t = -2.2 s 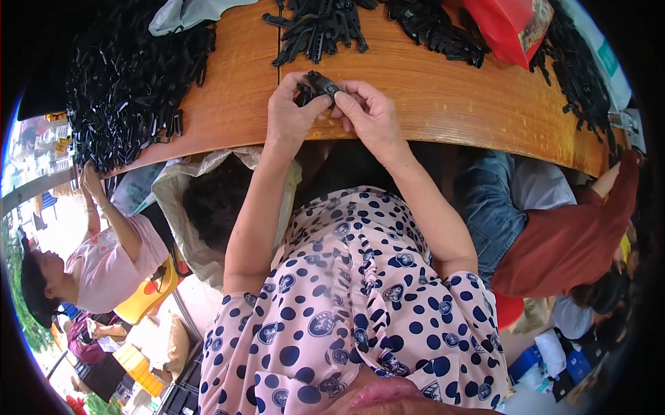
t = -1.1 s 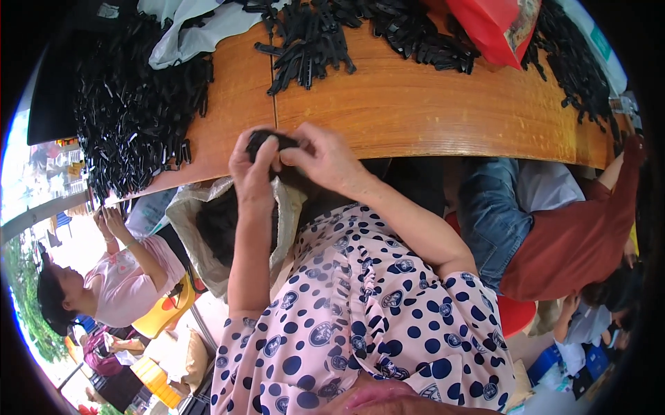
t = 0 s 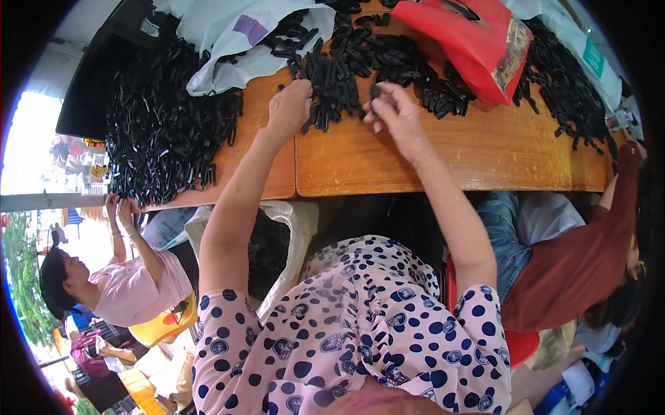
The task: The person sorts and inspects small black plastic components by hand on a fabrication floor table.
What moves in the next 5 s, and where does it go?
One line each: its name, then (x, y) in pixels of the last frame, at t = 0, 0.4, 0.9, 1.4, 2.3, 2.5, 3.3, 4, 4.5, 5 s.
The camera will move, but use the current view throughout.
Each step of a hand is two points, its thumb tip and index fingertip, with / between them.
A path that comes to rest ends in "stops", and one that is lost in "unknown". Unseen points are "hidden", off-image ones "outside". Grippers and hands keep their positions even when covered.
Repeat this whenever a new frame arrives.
black plastic clip piece: (375, 92) (330, 112) (329, 145) (274, 127) (287, 151) (291, 150) (271, 179) hidden hidden hidden
black plastic clip piece: hidden hidden hidden (395, 93) (314, 146) (316, 149) (295, 179) hidden hidden hidden
flat black plastic strip: hidden (291, 91) (291, 91) (291, 91) (291, 91) (291, 91) (291, 91) (298, 93) (313, 110) (344, 117)
black plastic clip piece: hidden hidden hidden hidden hidden hidden hidden (416, 73) (357, 114) (345, 134)
left hand: (308, 100)/(305, 92) (327, 118)/(327, 103) (331, 148)/(328, 137) (286, 125)/(281, 123) (305, 136)/(306, 149) (314, 141)/(312, 151) (282, 177)/(279, 168) (286, 98)/(286, 85) (302, 113)/(302, 109) (325, 118)/(327, 111)
right hand: (377, 99)/(373, 87) (339, 120)/(333, 114) (338, 157)/(343, 148) (387, 95)/(398, 99) (332, 151)/(325, 142) (331, 156)/(328, 149) (298, 194)/(308, 184) (410, 75)/(411, 67) (366, 116)/(361, 105) (353, 140)/(351, 126)

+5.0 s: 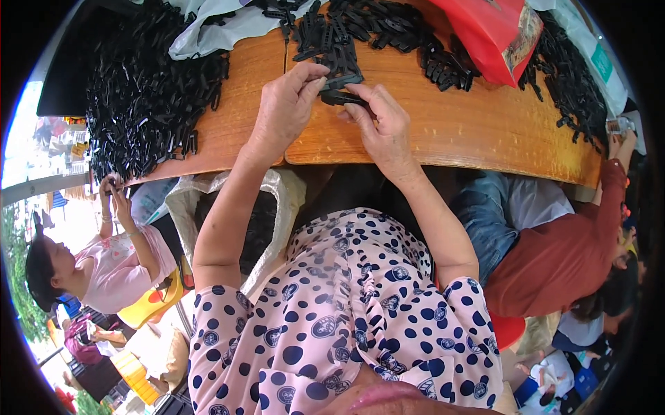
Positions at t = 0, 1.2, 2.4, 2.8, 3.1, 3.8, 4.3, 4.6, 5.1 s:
flat black plastic strip: (341, 81) (309, 116) (308, 121) (308, 121) (305, 120) hidden hidden hidden hidden
black plastic clip piece: (342, 99) (309, 116) (307, 121) (307, 122) (305, 121) hidden hidden hidden hidden
black plastic clip piece: hidden hidden (349, 89) (332, 108) (329, 112) hidden hidden hidden hidden
flat black plastic strip: hidden hidden hidden hidden hidden hidden (308, 75) (326, 92) (321, 107)
black plastic clip piece: hidden hidden hidden hidden hidden hidden (400, 88) (338, 85) (321, 107)
left hand: (320, 81)/(322, 74) (312, 96)/(313, 100) (325, 107)/(320, 92) (326, 111)/(322, 99) (325, 111)/(323, 101) (223, 180)/(217, 170) (301, 77)/(300, 64) (318, 97)/(317, 82) (327, 110)/(333, 103)
right hand: (350, 106)/(349, 91) (338, 128)/(347, 120) (349, 92)/(352, 79) (333, 114)/(337, 107) (336, 124)/(342, 111) (450, 86)/(461, 84) (399, 91)/(406, 88) (344, 90)/(345, 82) (336, 119)/(336, 106)

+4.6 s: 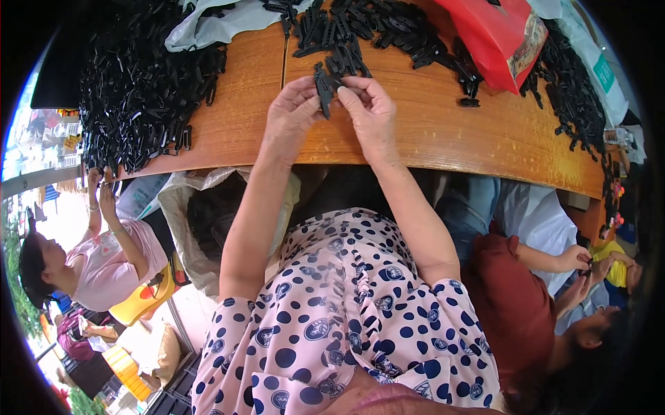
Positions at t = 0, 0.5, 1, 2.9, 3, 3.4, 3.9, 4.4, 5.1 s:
flat black plastic strip: (323, 91) (318, 107) (328, 112) hidden hidden hidden hidden hidden hidden
black plastic clip piece: (337, 84) (318, 107) (332, 115) hidden hidden hidden hidden hidden hidden
black plastic clips bunch: hidden hidden hidden (224, 167) (208, 177) hidden hidden hidden hidden
flat black plastic strip: hidden hidden hidden hidden hidden hidden (322, 89) (342, 94) (331, 90)
black plastic clip piece: hidden hidden hidden hidden hidden (442, 76) (367, 102) (345, 98) (331, 90)
left hand: (315, 96)/(315, 80) (324, 109)/(329, 102) (324, 98)/(328, 99) (235, 161)/(232, 144) (224, 172)/(218, 154) (254, 130)/(258, 114) (317, 94)/(323, 81) (339, 98)/(339, 84) (340, 79)/(343, 76)
right hand: (342, 90)/(343, 81) (333, 119)/(334, 106) (339, 131)/(348, 125) (338, 139)/(342, 124) (364, 124)/(365, 110) (450, 80)/(445, 68) (375, 108)/(367, 98) (352, 104)/(348, 99) (377, 103)/(381, 97)

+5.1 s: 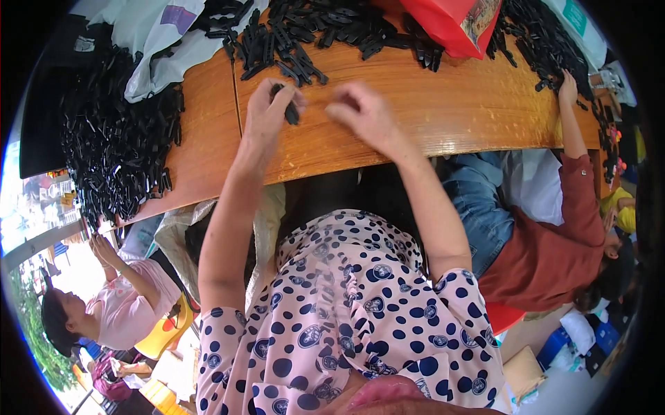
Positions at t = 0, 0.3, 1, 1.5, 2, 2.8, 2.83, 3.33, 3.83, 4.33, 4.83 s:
black plastic clip piece: (285, 104) (282, 103) (277, 101) (288, 111) (259, 136) hidden hidden hidden hidden hidden hidden
flat black plastic strip: hidden hidden (300, 87) (303, 91) (268, 116) hidden hidden hidden hidden hidden hidden
black plastic clip piece: hidden hidden (324, 83) (307, 92) (277, 117) hidden hidden hidden hidden hidden hidden
pile of black plastic parts: (317, 36) (317, 36) (317, 36) (317, 36) (317, 36) (320, 31) (318, 30) (301, 40) (320, 56) (313, 78) (310, 83)
left hand: (290, 90)/(293, 86) (278, 80)/(286, 66) (296, 86)/(294, 84) (309, 97)/(304, 86) (269, 118)/(269, 109) (200, 237)/(194, 230) (199, 234)/(194, 227) (251, 37)/(234, 28) (288, 46)/(284, 36) (312, 113)/(313, 104) (317, 114)/(316, 109)
right hand: (333, 105)/(336, 97) (382, 55)/(372, 46) (335, 82)/(328, 78) (322, 96)/(315, 90) (277, 129)/(293, 126) (394, 35)/(403, 16) (390, 33)/(399, 14) (351, 38)/(359, 16) (356, 38)/(359, 23) (380, 79)/(366, 70) (375, 93)/(363, 84)

